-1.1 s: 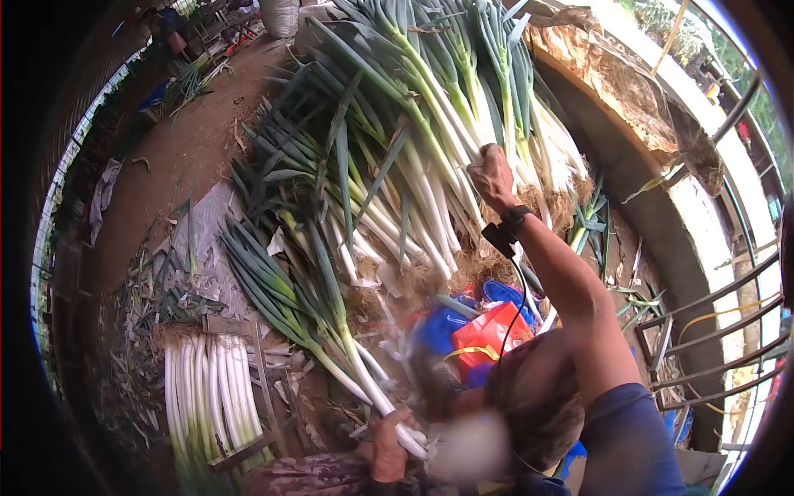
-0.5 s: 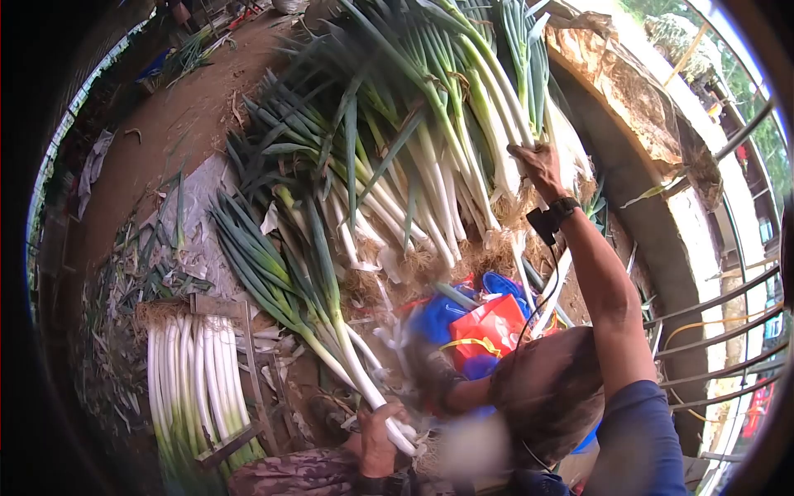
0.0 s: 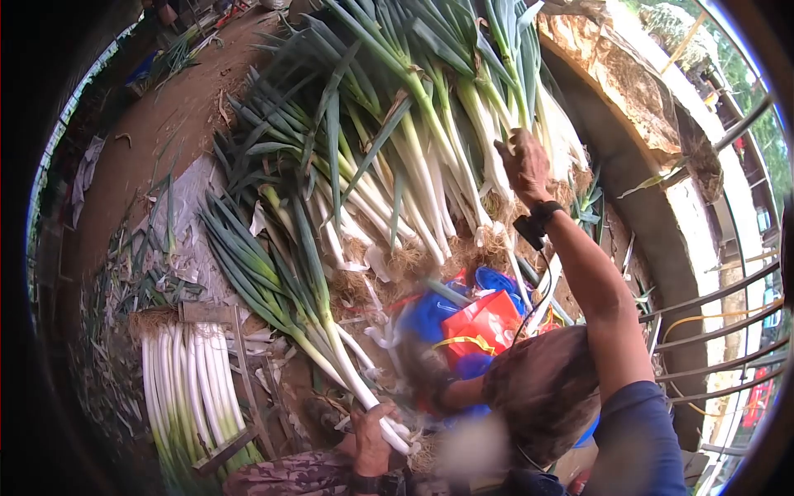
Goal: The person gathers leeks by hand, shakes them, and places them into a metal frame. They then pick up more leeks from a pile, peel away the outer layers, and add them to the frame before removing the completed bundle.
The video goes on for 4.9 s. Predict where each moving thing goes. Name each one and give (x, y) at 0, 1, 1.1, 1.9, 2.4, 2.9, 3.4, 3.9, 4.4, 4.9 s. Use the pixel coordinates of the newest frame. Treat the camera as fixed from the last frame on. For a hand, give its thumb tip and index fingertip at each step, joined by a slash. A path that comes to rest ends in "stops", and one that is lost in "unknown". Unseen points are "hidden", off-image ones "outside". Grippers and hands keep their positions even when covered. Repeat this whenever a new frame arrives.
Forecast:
bunch of leeks: (316, 325) (310, 339) (304, 336) (197, 339) (174, 356) (287, 340) (259, 339) (281, 331) (280, 336) (273, 339)
leek with green top: (512, 74) (511, 106) (511, 106) (511, 106) hidden hidden hidden hidden hidden hidden
long slender leek: hidden (381, 204) (372, 203) (356, 209) (397, 104) (395, 125) stops
leek with dried brown leaf: (426, 105) (320, 311) (316, 323) hidden hidden hidden hidden hidden hidden hidden
pair of leeks: hidden hidden hidden hidden (345, 191) (350, 176) (289, 241) (327, 296) stops
left hand: (388, 406)/(375, 393) (377, 410)/(370, 393) (372, 414)/(370, 400) (334, 491)/(328, 446) (327, 457)/(286, 424) (357, 412)/(352, 403) (340, 421)/(328, 406) (361, 411)/(344, 396) (354, 413)/(337, 394) (351, 410)/(335, 393)
right hand: (495, 154)/(514, 144) (390, 424)/(393, 413) (391, 405)/(390, 396) (427, 252)/(433, 236) (421, 176)/(434, 173) (376, 231)/(385, 201) (316, 299)/(325, 283) (345, 202)/(354, 194) (368, 188)/(379, 190) (360, 215)/(377, 203)

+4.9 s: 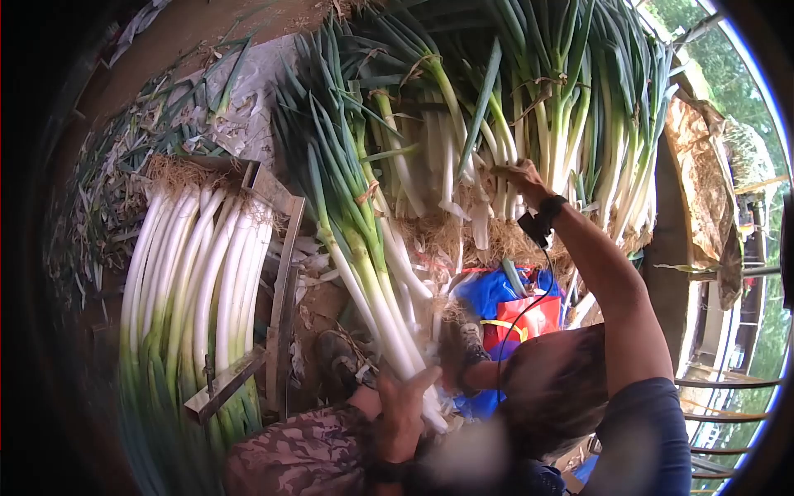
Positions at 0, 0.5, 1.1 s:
bunch of leeks: (360, 258) (372, 332) (394, 375)
thick leek with roots: (500, 124) (529, 283) (433, 381)
left hand: (435, 368)/(414, 344) (433, 416)/(414, 396) (440, 454)/(428, 428)
right hand: (491, 171)/(503, 169) (518, 364)/(515, 359) (437, 439)/(440, 430)

